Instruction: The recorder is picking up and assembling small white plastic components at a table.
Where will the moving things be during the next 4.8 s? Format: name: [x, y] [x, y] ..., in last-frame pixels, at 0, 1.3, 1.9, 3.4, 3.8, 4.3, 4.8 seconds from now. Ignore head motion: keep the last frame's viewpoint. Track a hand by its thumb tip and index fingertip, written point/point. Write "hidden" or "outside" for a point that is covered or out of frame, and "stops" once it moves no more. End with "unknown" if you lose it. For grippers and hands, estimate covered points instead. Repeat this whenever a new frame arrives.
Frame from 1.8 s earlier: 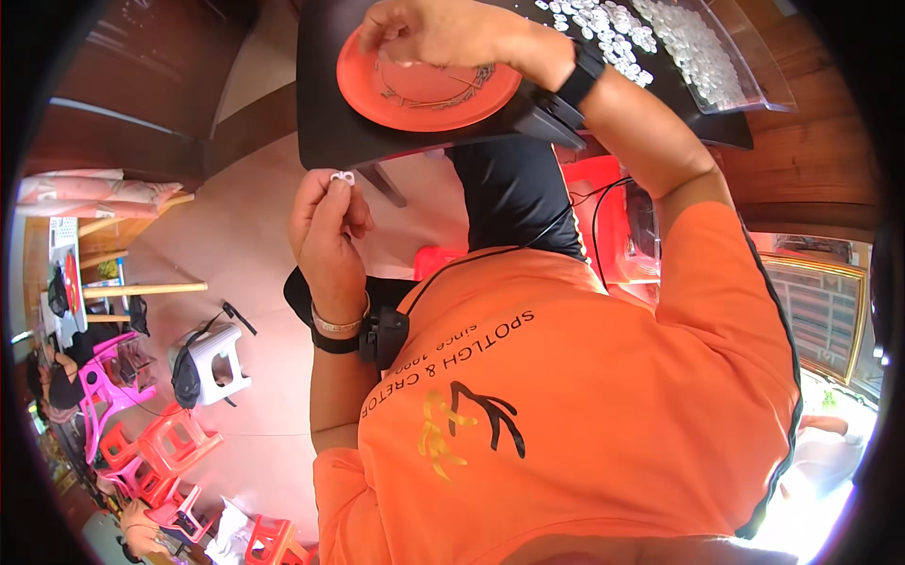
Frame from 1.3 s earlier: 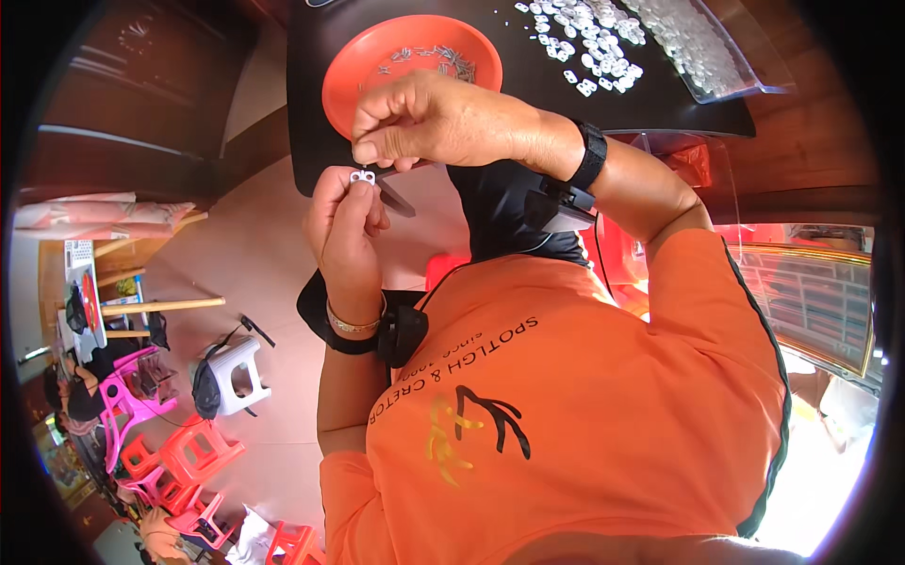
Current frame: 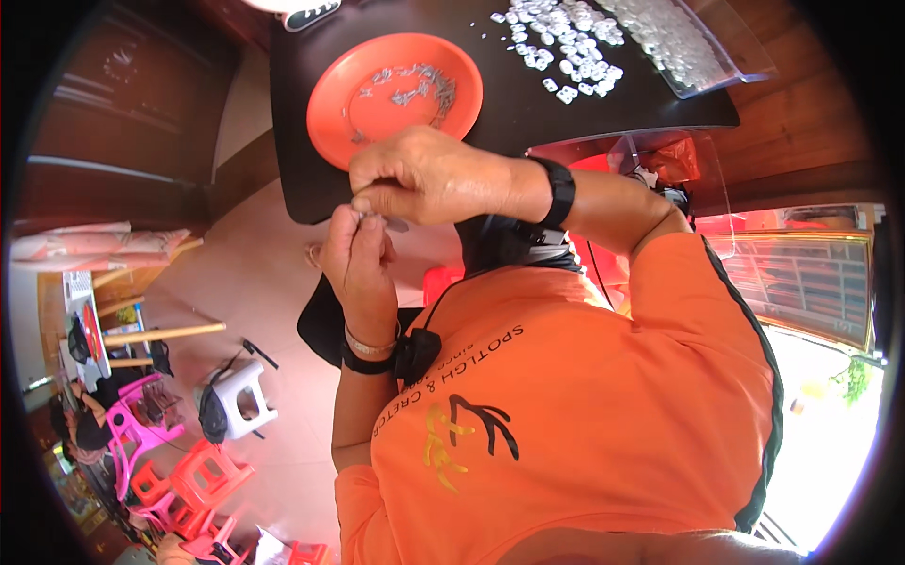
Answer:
white plastic clip half: [359, 215] [365, 210] [372, 173] [378, 197] [374, 195] [387, 206] [384, 210]
white two-hole plastic cap: hidden hidden [388, 147] [379, 178] [376, 184] [381, 194] [380, 202]
small metal pin: hidden [365, 199] [373, 163] [378, 189] hidden hidden hidden
left hand: [372, 217]/[378, 237] [359, 210]/[368, 220] [362, 179]/[383, 186] [373, 198]/[384, 214] [370, 197]/[384, 209] [358, 194]/[384, 200] [361, 204]/[384, 218]
right hand: [368, 209]/[380, 201] [498, 17]/[505, 15] [405, 149]/[393, 141] [393, 180]/[380, 173] [393, 200]/[381, 185] [393, 216]/[375, 190] [392, 232]/[374, 202]

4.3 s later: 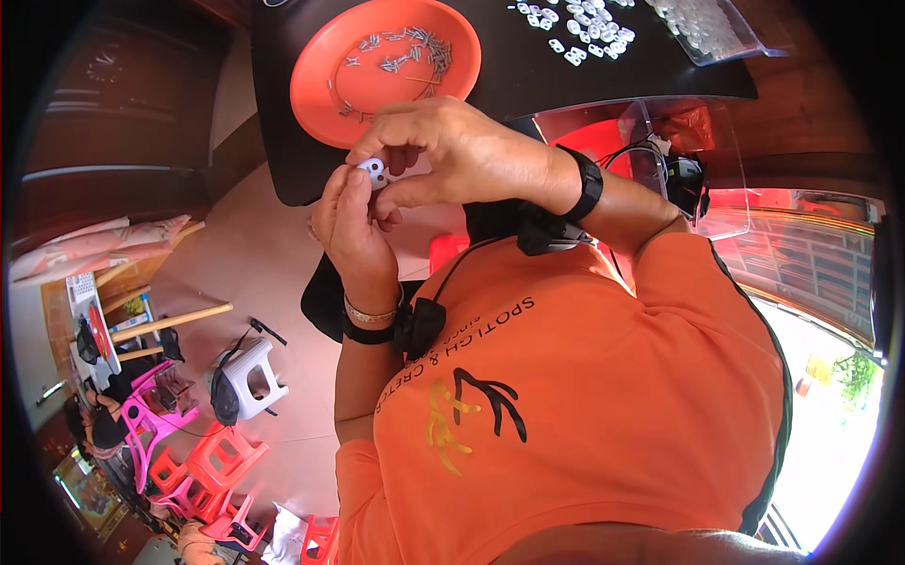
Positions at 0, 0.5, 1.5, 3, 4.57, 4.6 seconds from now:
white plastic clip half: [379, 182] [376, 187] [363, 197] [356, 208] [376, 215] [376, 214]
white two-hole plastic cap: [372, 169] [371, 179] [358, 189] [328, 198] [370, 206] [370, 205]
left hand: [347, 171]/[377, 175] [351, 182]/[377, 195] [339, 193]/[358, 220] [310, 202]/[335, 219] [343, 204]/[372, 212] [344, 203]/[373, 214]
right hand: [386, 192]/[364, 167] [385, 211]/[363, 180] [370, 222]/[351, 192] [366, 220]/[340, 184] [379, 238]/[368, 211] [379, 238]/[369, 211]

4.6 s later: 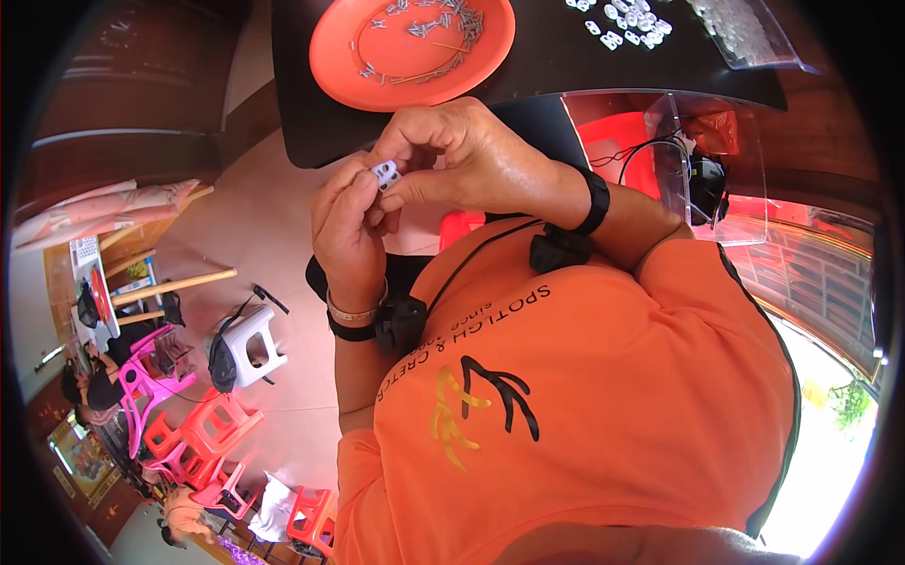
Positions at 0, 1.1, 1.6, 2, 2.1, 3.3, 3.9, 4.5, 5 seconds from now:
white plastic clip half: hidden hidden hidden [428, 146] [423, 148] [371, 171] [347, 146] [336, 131] [377, 151]
left hand: [356, 168]/[386, 182] [326, 165]/[347, 182] [356, 162]/[373, 186] [405, 154]/[443, 161] [412, 156]/[448, 152] [366, 175]/[382, 198] [342, 148]/[369, 163] [333, 132]/[358, 136] [372, 155]/[386, 176]
right hand: [390, 206]/[381, 177] outside outside [456, 133]/[448, 122] [450, 152]/[444, 143] [374, 31]/[367, 31] [369, 32]/[358, 24] [366, 136]/[343, 131] [390, 102]/[393, 97]

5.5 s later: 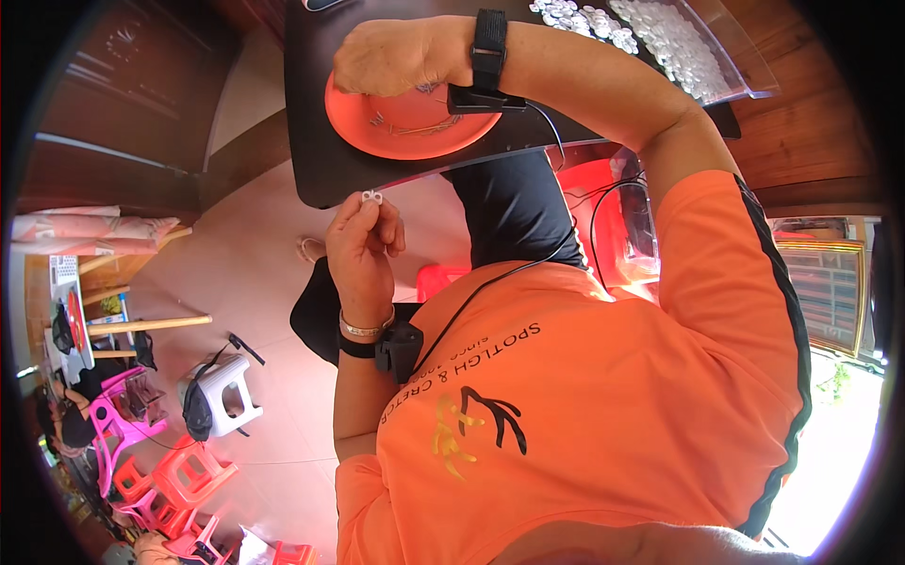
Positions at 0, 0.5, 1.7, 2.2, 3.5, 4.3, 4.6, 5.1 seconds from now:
white plastic clip half: [372, 196] [364, 195] [397, 174] [394, 176] [376, 182] [411, 148] [404, 157] [405, 161]
small metal pin: hidden hidden hidden [395, 169] [378, 170] [413, 136] [406, 146] [406, 152]
white two-hole plastic cap: hidden hidden hidden hidden hidden [419, 118] [413, 131] [410, 139]
left hand: [367, 201]/[379, 217] [360, 198]/[374, 213] [394, 173]/[412, 187] [393, 178]/[404, 200] [374, 180]/[377, 211] [410, 147]/[419, 177] [403, 158]/[417, 179] [405, 162]/[416, 186]
right hand: [361, 86]/[367, 82] [375, 91]/[365, 84] [389, 158]/[397, 168] [387, 158]/[397, 170] [559, 55]/[561, 50] [428, 113]/[413, 111] [419, 130]/[406, 126] [416, 137]/[408, 131]

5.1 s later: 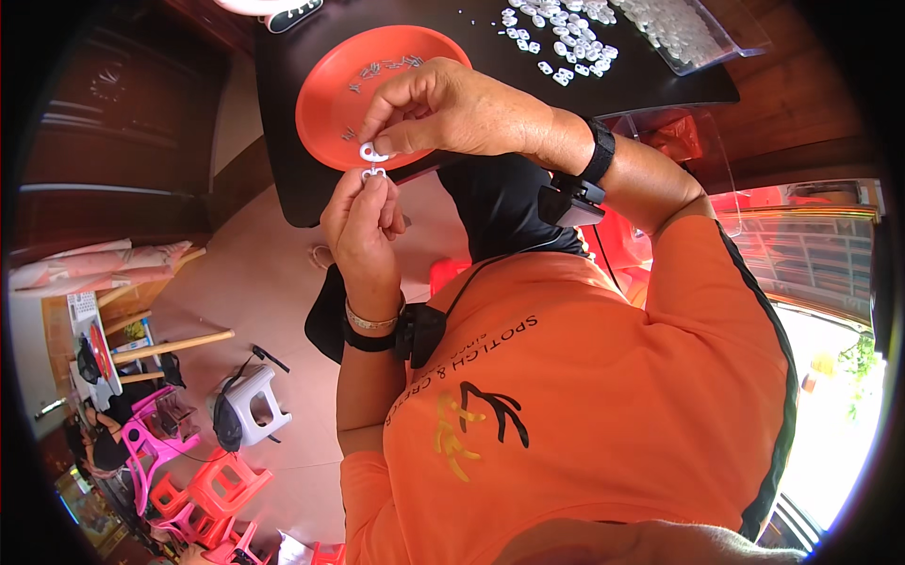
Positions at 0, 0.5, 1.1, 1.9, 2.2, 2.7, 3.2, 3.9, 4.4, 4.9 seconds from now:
white plastic clip half: [373, 174] [379, 177] [383, 181] [382, 188] [376, 195] [367, 199] hidden hidden hidden hidden
white two-hole plastic cap: [373, 153] [376, 167] [375, 168] [375, 178] [372, 191] [367, 198] hidden hidden hidden hidden
left hand: [374, 176]/[388, 196] [379, 177]/[395, 198] [368, 182]/[392, 190] [354, 188]/[391, 193] [346, 197]/[380, 204] [345, 197]/[373, 201] [334, 193]/[370, 189] [358, 195]/[388, 199] [363, 197]/[392, 198] [371, 201]/[399, 203]
right hand: [378, 151]/[371, 145] [384, 166]/[376, 163] [398, 195]/[373, 167] [385, 204]/[369, 179] [380, 209]/[370, 186] [383, 213]/[375, 192] unknown

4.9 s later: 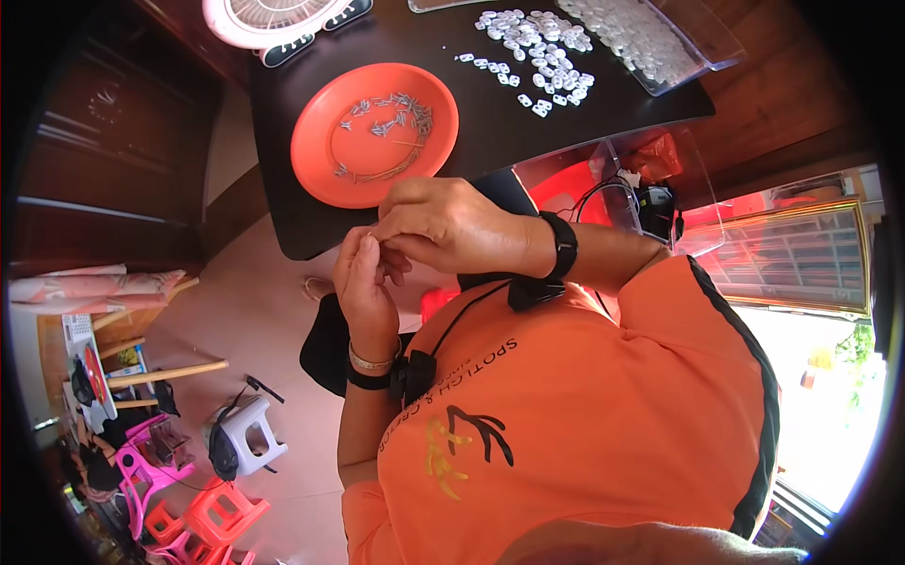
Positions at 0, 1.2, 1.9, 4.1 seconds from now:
white plastic clip half: hidden [336, 262] [331, 241] [242, 247]
left hand: [364, 236]/[391, 237] [333, 265]/[346, 275] [330, 244]/[344, 251] [240, 262]/[249, 263]
right hand: [395, 240]/[390, 235] [366, 150]/[358, 147] [354, 130]/[367, 125] [310, 163]/[310, 159]

